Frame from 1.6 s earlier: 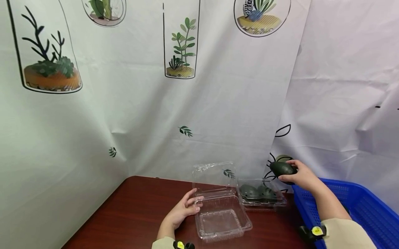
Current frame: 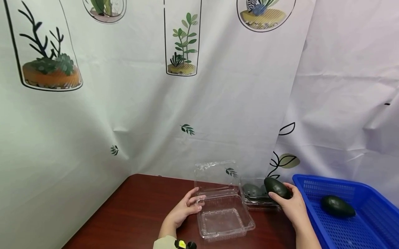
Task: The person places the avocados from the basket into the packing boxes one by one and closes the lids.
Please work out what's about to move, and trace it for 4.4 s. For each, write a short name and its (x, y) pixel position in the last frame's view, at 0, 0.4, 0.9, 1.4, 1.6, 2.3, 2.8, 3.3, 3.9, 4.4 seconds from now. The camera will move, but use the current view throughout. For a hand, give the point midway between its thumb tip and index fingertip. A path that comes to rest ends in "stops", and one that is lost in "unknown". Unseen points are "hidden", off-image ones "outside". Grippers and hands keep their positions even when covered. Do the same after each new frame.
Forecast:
dark green avocado: (277, 188) (273, 188) (263, 189) (253, 188) (252, 187) (241, 196) (236, 201) (232, 209) (228, 210) (228, 212)
right hand: (278, 190) (272, 189) (260, 190) (251, 190) (250, 189) (237, 197) (231, 203) (227, 212) (224, 213) (226, 206)

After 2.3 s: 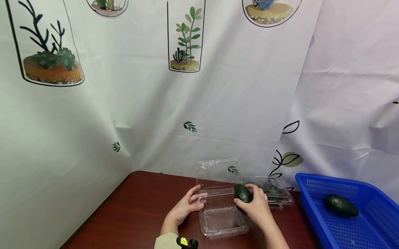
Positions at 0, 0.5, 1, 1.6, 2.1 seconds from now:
dark green avocado: (243, 194) (238, 199) (233, 207) (230, 208) (230, 211)
right hand: (240, 195) (233, 201) (229, 210) (226, 211) (228, 204)

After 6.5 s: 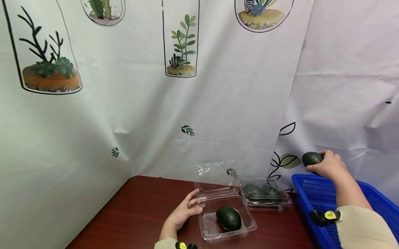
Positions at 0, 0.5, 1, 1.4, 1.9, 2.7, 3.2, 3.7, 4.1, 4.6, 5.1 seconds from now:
dark green avocado: (314, 160) (307, 163) (297, 169) (282, 176) (273, 187) (256, 187) (247, 188) (238, 191) (227, 195) (217, 204) (212, 214)
right hand: (317, 162) (309, 165) (297, 170) (282, 177) (273, 186) (254, 188) (244, 189) (235, 191) (222, 193) (211, 202) (205, 214)

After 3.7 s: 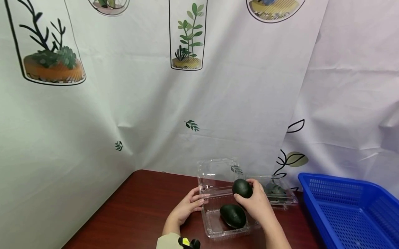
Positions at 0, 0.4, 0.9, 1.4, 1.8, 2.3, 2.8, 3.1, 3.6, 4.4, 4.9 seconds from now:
dark green avocado: (243, 189) (230, 193) (219, 202) (214, 211) (214, 213) stops
right hand: (240, 189) (227, 191) (215, 199) (209, 211) (210, 214) (211, 212) (211, 207) (234, 193) (256, 190) (255, 199) (257, 205)

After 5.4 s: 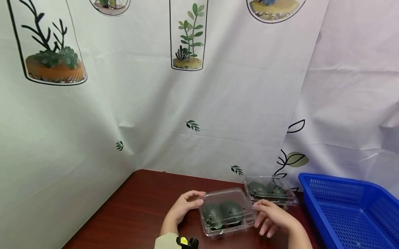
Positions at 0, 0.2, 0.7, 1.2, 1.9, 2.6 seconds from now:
clear plastic clamshell box: (227, 212) (227, 211) (222, 205) (221, 202) (220, 196) (212, 186)
left hand: (200, 201) (201, 201) (193, 207) (197, 217) (195, 208) (186, 189)
right hand: (252, 210) (252, 214) (248, 213) (246, 211) (246, 207) (277, 189)

